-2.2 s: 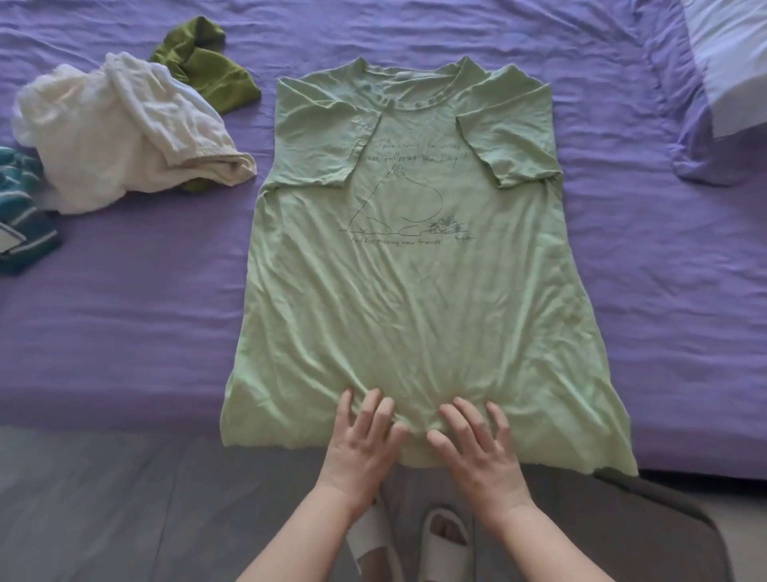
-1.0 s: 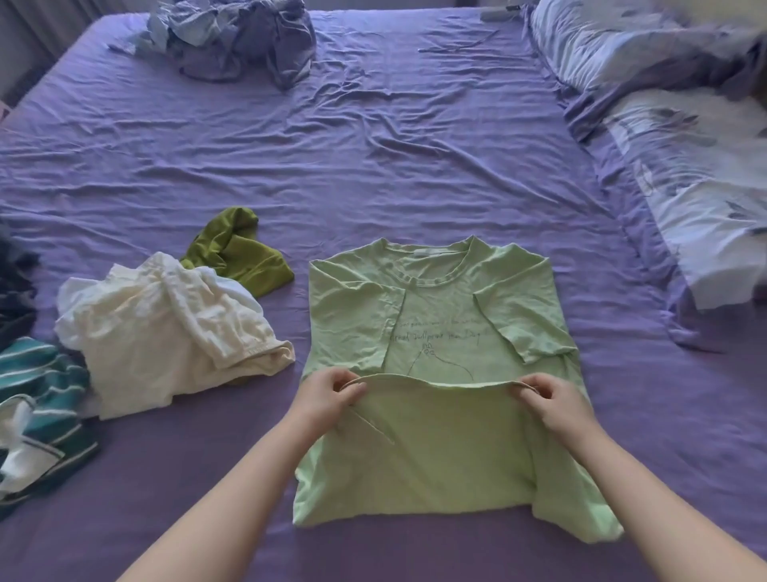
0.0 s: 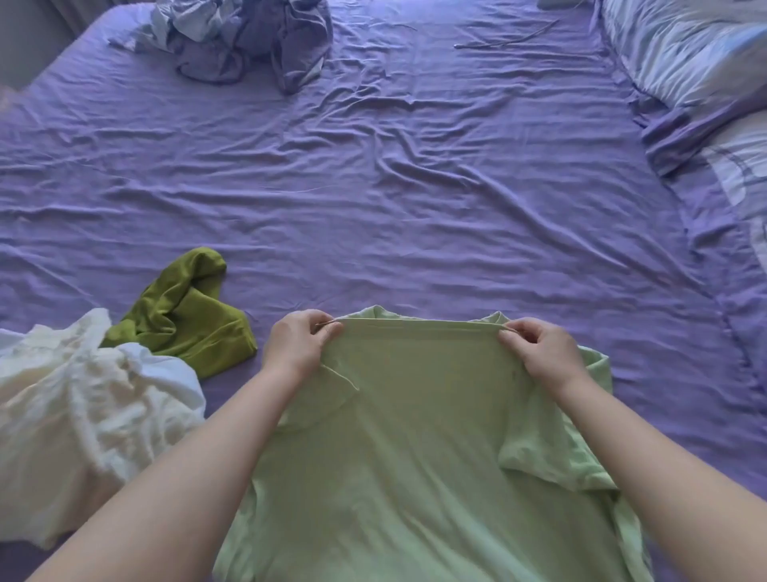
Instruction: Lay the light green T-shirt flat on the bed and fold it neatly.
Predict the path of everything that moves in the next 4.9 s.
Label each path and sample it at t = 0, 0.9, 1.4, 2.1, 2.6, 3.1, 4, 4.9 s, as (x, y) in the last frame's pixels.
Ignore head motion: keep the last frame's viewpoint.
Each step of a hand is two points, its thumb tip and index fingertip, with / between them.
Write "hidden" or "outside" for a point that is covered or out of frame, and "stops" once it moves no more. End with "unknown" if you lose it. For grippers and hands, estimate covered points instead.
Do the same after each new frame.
light green T-shirt: (431, 456) (433, 453) (440, 448) (433, 448) (433, 448) (396, 450) (373, 453) (344, 455)
left hand: (338, 322)/(334, 321) (277, 317)/(274, 317) (335, 370)/(334, 342) (525, 413)/(517, 363) (577, 407)/(566, 357) (462, 435)/(470, 425) (399, 511)/(393, 501) (285, 461)/(244, 414)
right hand: (496, 333)/(496, 331) (571, 347)/(561, 351) (551, 360)/(561, 327) (586, 435)/(598, 400) (583, 513)/(613, 468) (489, 480)/(492, 414) (432, 334)/(423, 334) (383, 442)/(395, 393)

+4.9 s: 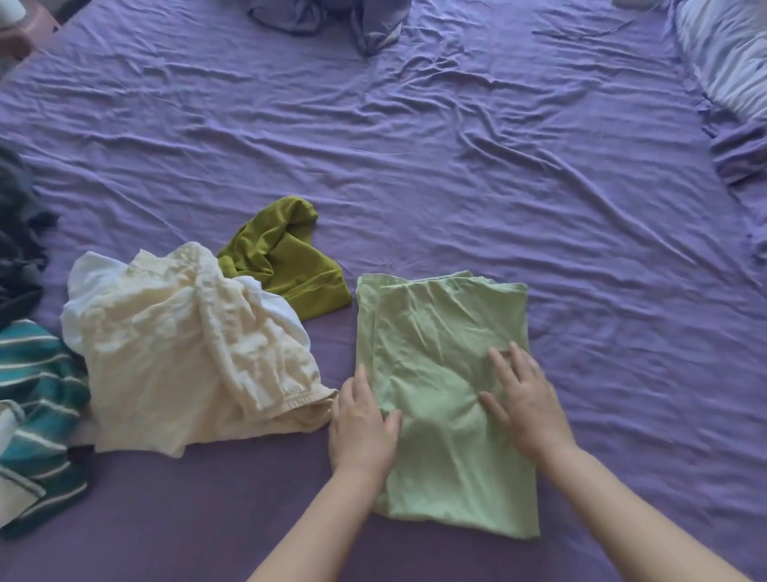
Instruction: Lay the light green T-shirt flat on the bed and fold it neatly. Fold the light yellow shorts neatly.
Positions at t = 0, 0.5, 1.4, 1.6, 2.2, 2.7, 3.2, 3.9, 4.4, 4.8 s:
light green T-shirt: (446, 402) (442, 390) (475, 478) (458, 455) (446, 445) (451, 448) (645, 379) (640, 345) stops
left hand: (397, 400)/(355, 355) (411, 572)/(415, 503) (402, 437)/(409, 426) (403, 392)/(406, 381) (443, 454)/(428, 400) (405, 423)/(363, 422) (602, 334)/(574, 329) (657, 361)/(629, 319) (585, 367)/(583, 333) (343, 370)/(348, 347)
right hand: (479, 394)/(489, 352) (505, 541)/(495, 508) (544, 437)/(546, 446) (518, 392)/(514, 393) (461, 449)/(464, 405) (518, 449)/(532, 402) (732, 391)/(739, 352) (663, 368)/(680, 339) (652, 369)/(657, 351) (408, 407)/(403, 366)

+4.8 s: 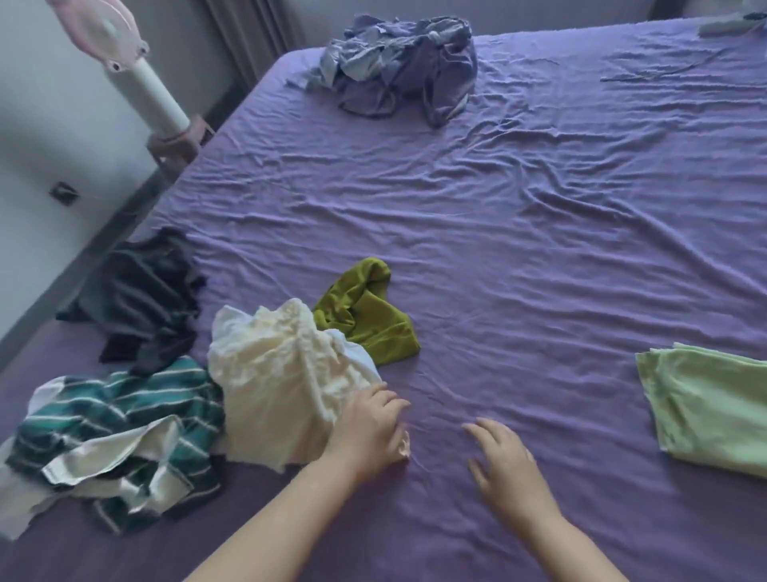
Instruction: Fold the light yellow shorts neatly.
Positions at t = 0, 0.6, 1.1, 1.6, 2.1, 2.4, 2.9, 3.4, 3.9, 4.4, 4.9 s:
light yellow shorts: (288, 386) (338, 395) (469, 381) outside hidden hidden hidden outside outside outside outside
left hand: (406, 416)/(412, 395) (319, 371)/(320, 374) (504, 345)/(489, 227) unknown
right hand: (464, 455)/(460, 415) (389, 396)/(375, 392) (606, 248)/(568, 250) unknown

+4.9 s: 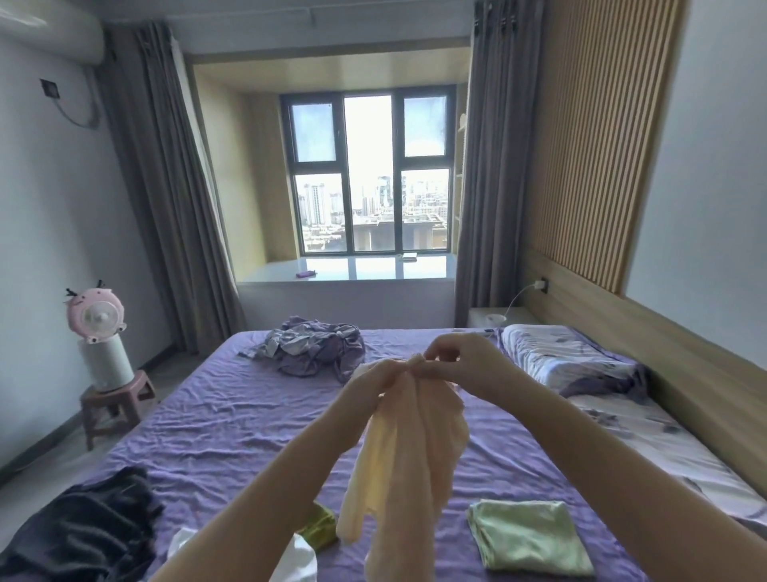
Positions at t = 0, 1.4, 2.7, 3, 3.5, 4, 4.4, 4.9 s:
light yellow shorts: (407, 462) (434, 500) outside outside outside outside outside outside
left hand: (414, 362)/(425, 369) (379, 417)/(392, 407) outside outside outside outside outside outside
right hand: (409, 367)/(424, 369) (459, 424)/(463, 416) outside outside outside outside outside outside

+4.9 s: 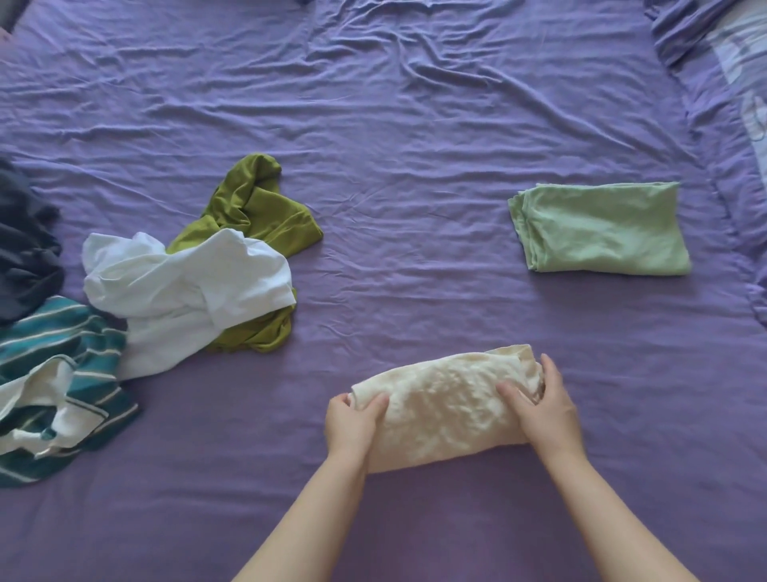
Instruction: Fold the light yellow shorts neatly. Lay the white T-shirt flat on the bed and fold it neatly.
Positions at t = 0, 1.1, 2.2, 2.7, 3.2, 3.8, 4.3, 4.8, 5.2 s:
light yellow shorts: (443, 408) (599, 231) (590, 223) stops
white T-shirt: (186, 295) (186, 295) (186, 295) (186, 295) (186, 295) (183, 295) (154, 270) hidden hidden
left hand: (388, 394)/(359, 398) (565, 173)/(561, 192) (495, 246)/(487, 216) (275, 303)/(273, 273) (179, 271)/(164, 237) (218, 319)/(219, 292) (154, 161)/(156, 116) unknown
right hand: (499, 382)/(538, 354) (693, 195)/(703, 185) (596, 206)/(586, 220) (371, 295)/(383, 295) (212, 256)/(219, 224) (263, 270)/(258, 265) (185, 157)/(210, 191) unknown

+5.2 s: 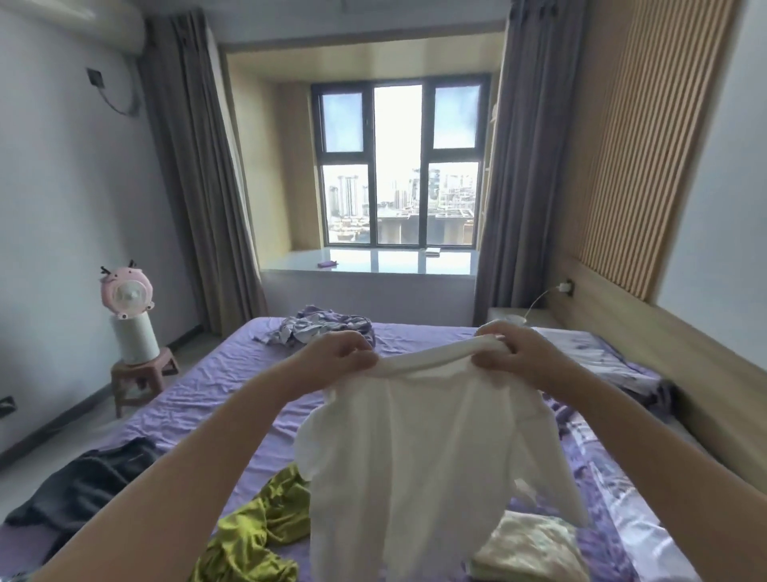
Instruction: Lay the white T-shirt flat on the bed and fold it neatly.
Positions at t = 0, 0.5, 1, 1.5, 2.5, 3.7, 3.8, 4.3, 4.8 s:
white T-shirt: (425, 456) (434, 453) (423, 424) (432, 430) (444, 453) outside outside outside outside
left hand: (376, 355)/(372, 361) (415, 331)/(422, 338) (422, 317)/(426, 320) (426, 323)/(427, 339) (419, 375)/(409, 382) (229, 399)/(213, 412) (211, 406)/(207, 414) (129, 471)/(125, 468) (146, 518)/(150, 508)
right hand: (472, 358)/(472, 339) (423, 371)/(423, 341) (434, 304)/(426, 309) (441, 309)/(426, 314) (450, 293)/(442, 302) (438, 466)/(476, 468) (444, 466)/(462, 481) (412, 544)/(414, 557) outside

